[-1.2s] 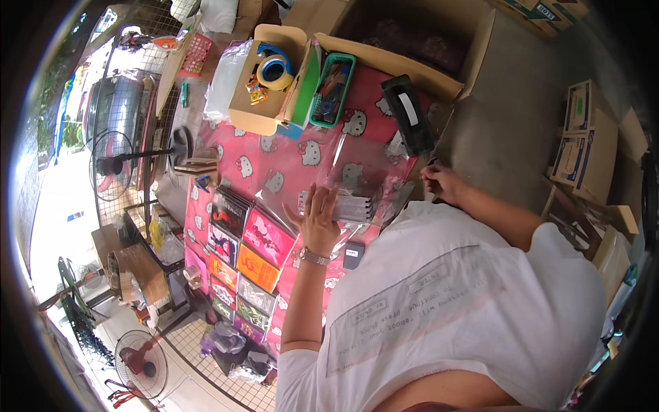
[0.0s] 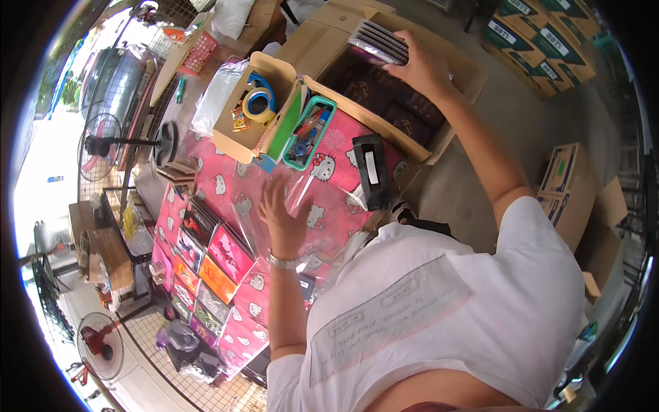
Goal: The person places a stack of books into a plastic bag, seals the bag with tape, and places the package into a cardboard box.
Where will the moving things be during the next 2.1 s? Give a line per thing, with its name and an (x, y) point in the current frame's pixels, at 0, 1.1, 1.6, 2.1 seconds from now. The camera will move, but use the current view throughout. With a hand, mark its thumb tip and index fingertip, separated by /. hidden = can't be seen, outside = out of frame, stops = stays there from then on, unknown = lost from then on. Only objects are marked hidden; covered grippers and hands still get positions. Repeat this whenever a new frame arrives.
clear plastic bag: (295, 201) (273, 218) (279, 218) (272, 210)
left hand: (310, 201)/(286, 177) (264, 274)/(254, 268) (255, 292)/(252, 288) (264, 296)/(258, 288)
right hand: (387, 67)/(397, 36) (271, 236)/(269, 236) (252, 222)/(250, 220) (224, 201)/(224, 197)

